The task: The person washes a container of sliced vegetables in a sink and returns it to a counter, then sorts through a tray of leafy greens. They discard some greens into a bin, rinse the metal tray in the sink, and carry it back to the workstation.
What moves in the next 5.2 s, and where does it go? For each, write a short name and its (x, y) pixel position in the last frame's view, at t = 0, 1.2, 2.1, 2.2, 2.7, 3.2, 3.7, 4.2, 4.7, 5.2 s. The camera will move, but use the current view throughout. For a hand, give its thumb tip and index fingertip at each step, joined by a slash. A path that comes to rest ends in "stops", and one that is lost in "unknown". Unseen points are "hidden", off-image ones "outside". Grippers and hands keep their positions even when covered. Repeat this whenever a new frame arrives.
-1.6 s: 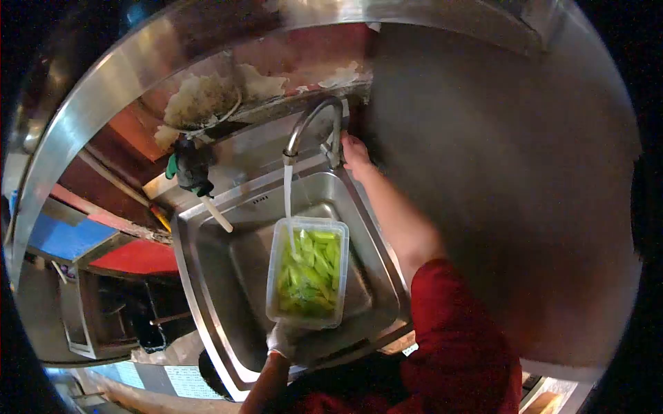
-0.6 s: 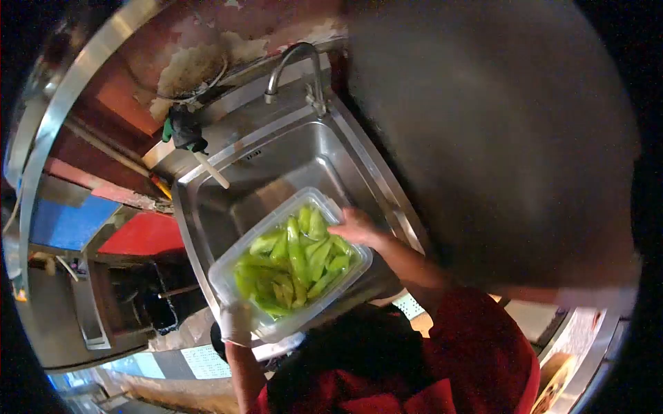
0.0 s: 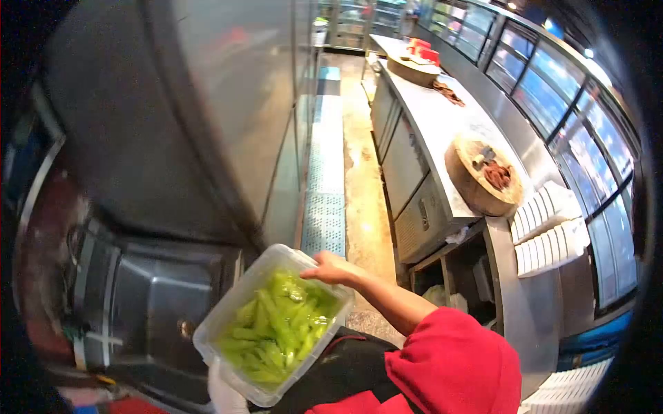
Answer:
clear plastic container of sliced green vegetables: (275, 324) (371, 124) (351, 64) (352, 62) (363, 44) (375, 30) (391, 37) (384, 33) (377, 28) (370, 24)
left hand: (215, 357)/(227, 341) (345, 93)/(347, 97) (335, 44)/(336, 47) (336, 42)/(337, 45) (351, 27)/(352, 30) (369, 26)/(370, 29) (366, 29)/(366, 30) (323, 27)/(323, 28) (324, 27)/(320, 27) (329, 25)/(328, 26)
right hand: (302, 275)/(313, 270) (403, 108)/(407, 117) (370, 52)/(374, 57) (370, 49)/(374, 54) (378, 35)/(380, 39) (391, 38)/(392, 41) (412, 45)/(413, 47) (382, 25)/(383, 25) (335, 23)/(335, 23) (321, 25)/(316, 24)

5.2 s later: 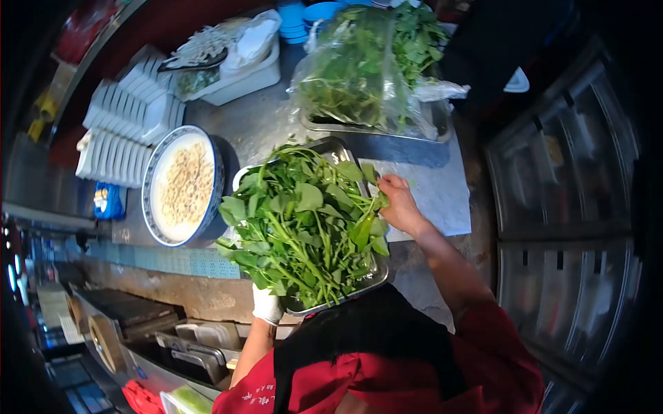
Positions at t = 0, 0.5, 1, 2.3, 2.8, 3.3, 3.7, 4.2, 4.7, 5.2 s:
rectangular metal tray: (311, 226) (304, 255) (289, 268) (313, 239) (312, 208) (316, 211) (316, 211) (316, 211) (310, 207) (312, 204)
pile of leafy greens: (304, 225) (284, 258) (276, 270) (296, 243) (298, 206) (310, 209) (310, 209) (310, 209) (302, 205) (303, 201)
long leafy green stalk: hidden hidden hidden (253, 169) (330, 149) (354, 144) (358, 165) (455, 6) hidden hidden
left hand: (273, 269)/(276, 261) (279, 299)/(279, 289) (270, 313)/(266, 300) (283, 284)/(281, 274) (264, 249)/(258, 235) (309, 188)/(295, 172) (313, 170)/(303, 175) (235, 180)/(221, 168) (253, 259)/(257, 254) (258, 265)/(255, 251)
right hand: (384, 208)/(378, 178) (327, 279)/(327, 263) (295, 215)/(301, 211) (265, 153)/(264, 145) (309, 142)/(309, 135) (310, 175)/(310, 171) (311, 127)/(318, 132) outside (405, 62)/(405, 44) (276, 235)/(276, 230)

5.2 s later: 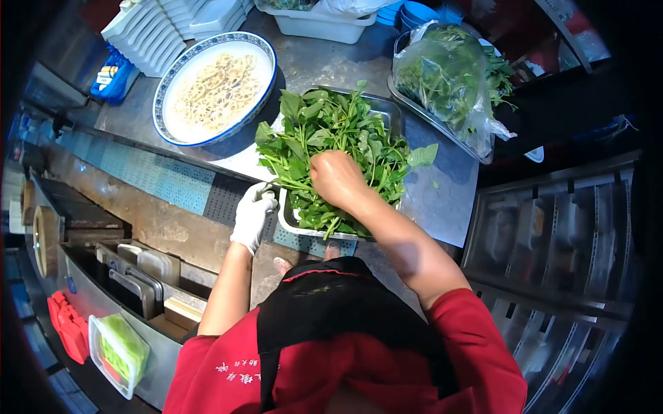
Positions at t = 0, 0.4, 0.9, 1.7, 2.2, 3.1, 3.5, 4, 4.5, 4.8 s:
rectangular metal tray: (341, 164) (339, 163) (348, 168) (348, 168) (348, 168) (339, 163) (337, 184) (191, 224) (120, 240) (117, 224)
pile of leafy greens: (335, 157) (331, 159) (343, 162) (343, 162) (343, 162) (334, 162) (333, 179) (181, 225) (112, 237) (105, 217)
long leafy green stalk: hidden (339, 94) (388, 74) (448, 84) (530, 88) hidden hidden hidden hidden hidden
left hand: (272, 199)/(273, 184) (261, 191)/(262, 181) (340, 152)/(342, 142) (363, 115)/(371, 115) (320, 133)/(314, 114) (299, 202)/(303, 195) (294, 239)/(294, 237) (181, 300)/(177, 299) (145, 275)/(145, 272) (144, 256)/(144, 254)
right hand: (318, 174)/(318, 169) (314, 145)/(324, 144) (343, 115)/(351, 122) (410, 92)/(410, 102) (516, 89)/(521, 103) (400, 174)/(404, 178) (411, 181)/(409, 188) (235, 196)/(237, 193) (328, 190)/(347, 167) (433, 187)/(453, 176)

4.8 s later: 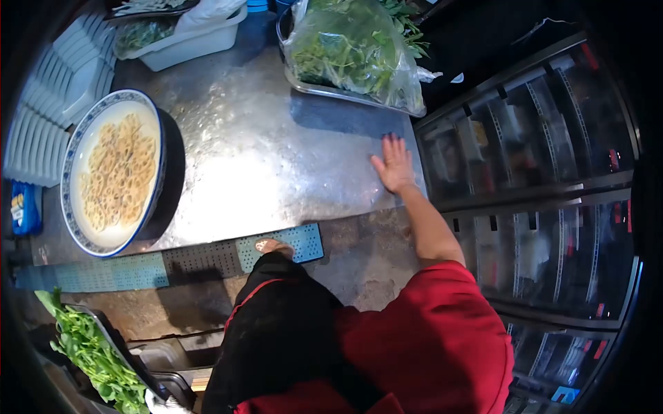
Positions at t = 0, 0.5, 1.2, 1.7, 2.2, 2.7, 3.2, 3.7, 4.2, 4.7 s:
rectangular metal tray: (109, 357) (104, 350) (126, 366) (115, 362) (91, 357) (52, 340) hidden hidden hidden hidden
pile of leafy greens: (95, 357) (93, 350) (112, 365) (110, 373) (89, 368) (51, 348) hidden hidden hidden hidden
left hand: (150, 371)/(148, 368) (156, 382)/(154, 379) (174, 399)/(173, 398) (159, 398)/(153, 394) (130, 384)/(121, 380) (77, 359)/(73, 357) (42, 334)/(44, 336) unknown
right hand: (373, 158)/(388, 137) (401, 136)/(414, 127) (181, 177)/(164, 148) (161, 291)/(142, 258) (71, 294)/(69, 279) (47, 331)/(39, 310) unknown

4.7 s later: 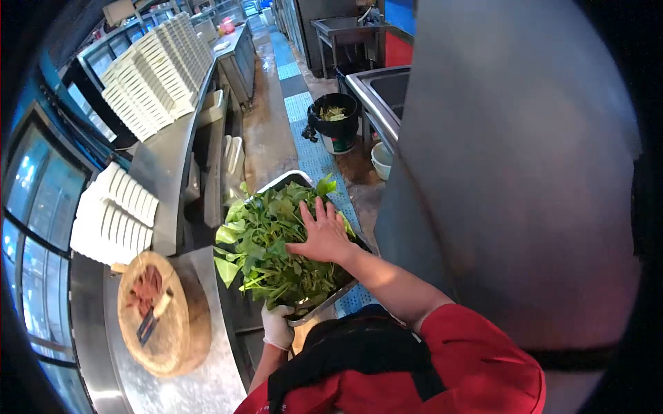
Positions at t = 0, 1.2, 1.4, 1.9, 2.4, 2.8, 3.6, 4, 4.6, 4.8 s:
rectangular metal tray: (295, 248) (298, 88) (302, 86) (311, 86) (313, 86) (317, 86) (295, 89) (302, 80) (307, 52) (304, 47)
pile of leafy greens: (280, 243) (296, 66) (306, 74) (330, 74) (330, 74) (338, 108) (338, 128) (338, 98) stops
left hand: (290, 312)/(287, 288) (289, 100)/(286, 97) (295, 100)/(292, 96) (299, 97)/(299, 88) (296, 95)/(298, 86) (298, 93)/(302, 86) (286, 97)/(281, 92) (287, 85)/(284, 83) (286, 60)/(288, 58) (282, 56)/(286, 52)
right hand: (288, 250)/(303, 205) (297, 83)/(301, 82) (319, 89)/(318, 92) (341, 120)/(343, 121) (316, 84)/(319, 78) (337, 116)/(336, 115) (342, 135)/(345, 129) (339, 106)/(342, 107) (293, 57)/(296, 50) (310, 53)/(316, 46)

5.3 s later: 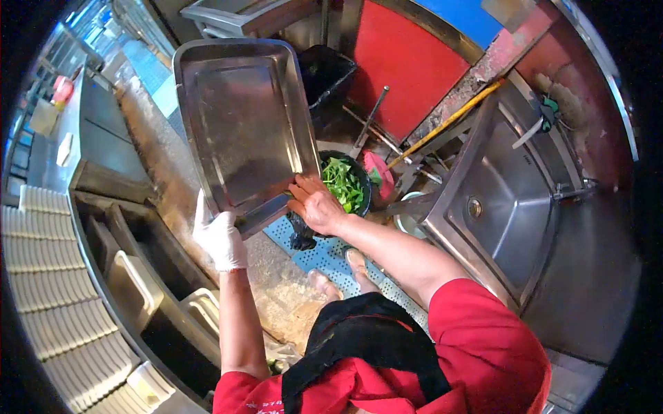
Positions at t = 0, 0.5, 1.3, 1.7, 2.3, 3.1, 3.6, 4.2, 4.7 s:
rectangular metal tray: (249, 132) (249, 108) (528, 215) (541, 206) (539, 216) (536, 208) (502, 198) (523, 221) (544, 212)
left hand: (229, 212)/(213, 182) (220, 201)/(206, 172) (503, 230)/(506, 205) (526, 212)/(526, 198) (521, 209)/(522, 198) (512, 206)/(510, 208) (526, 188)/(523, 175) (542, 195)/(535, 195) (543, 190)/(540, 188)
right hand: (290, 204)/(294, 186) (348, 208)/(337, 192) (559, 212)/(554, 218) (567, 176)/(560, 182) (550, 164)/(548, 166) (545, 236)/(546, 233) (485, 219)/(480, 221) (510, 262)/(507, 267) (551, 229)/(550, 225)

